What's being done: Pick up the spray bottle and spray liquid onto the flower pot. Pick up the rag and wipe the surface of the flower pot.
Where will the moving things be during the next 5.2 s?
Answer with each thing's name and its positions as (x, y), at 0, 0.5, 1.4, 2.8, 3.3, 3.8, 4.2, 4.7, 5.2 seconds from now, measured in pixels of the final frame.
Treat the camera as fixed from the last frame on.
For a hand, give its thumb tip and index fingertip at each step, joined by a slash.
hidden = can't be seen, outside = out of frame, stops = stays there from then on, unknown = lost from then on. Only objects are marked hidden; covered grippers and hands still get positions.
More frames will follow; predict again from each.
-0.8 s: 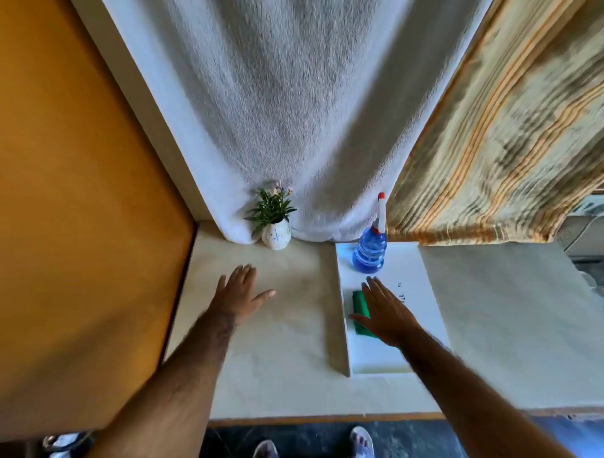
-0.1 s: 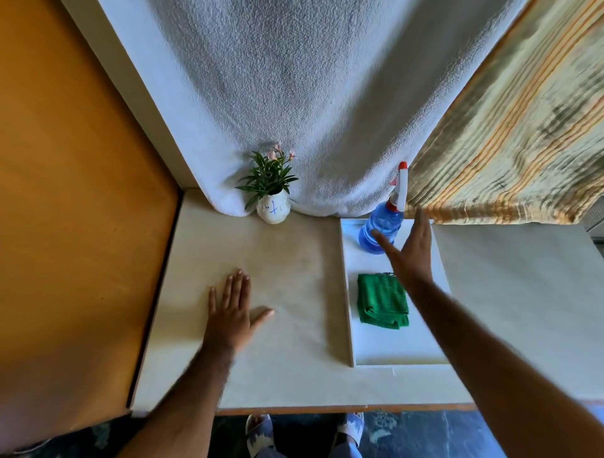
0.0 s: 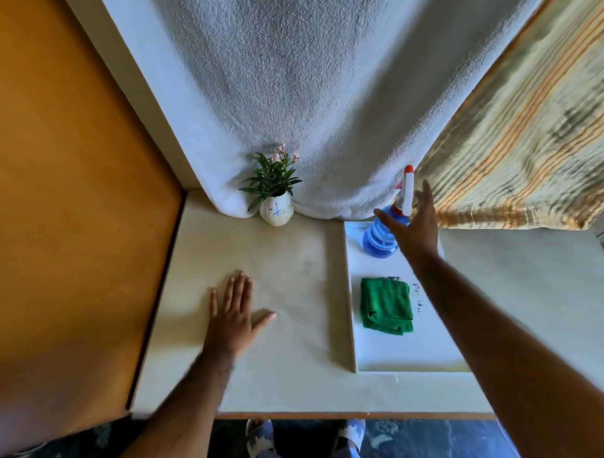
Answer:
blue spray bottle: (389, 224) (382, 225) (309, 275) (383, 222) stops
green rag: (387, 305) (387, 305) (387, 305) (387, 305) (387, 305) (380, 294) (282, 239) (269, 216) (269, 225)
right hand: (376, 214)/(419, 188) (377, 198)/(379, 182) (283, 236)/(292, 245) (384, 201)/(386, 186) (379, 271)/(398, 261) (397, 317)/(380, 283) (292, 247)/(279, 233) (279, 223)/(264, 212) (276, 232)/(262, 222)

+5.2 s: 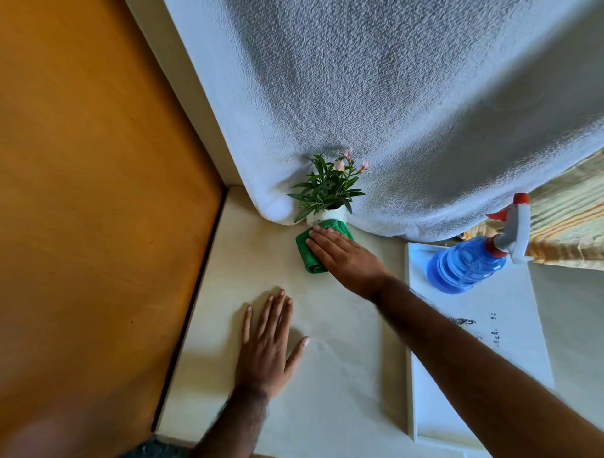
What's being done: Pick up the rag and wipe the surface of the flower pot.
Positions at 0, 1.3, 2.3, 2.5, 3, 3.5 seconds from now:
green rag: (323, 246) (310, 241) (326, 247) (329, 256) (312, 249) (325, 259)
right hand: (329, 253)/(313, 237) (321, 247)/(304, 231) (337, 249)/(320, 237) (342, 260)/(323, 247) (325, 253)/(308, 244) (344, 261)/(320, 242)

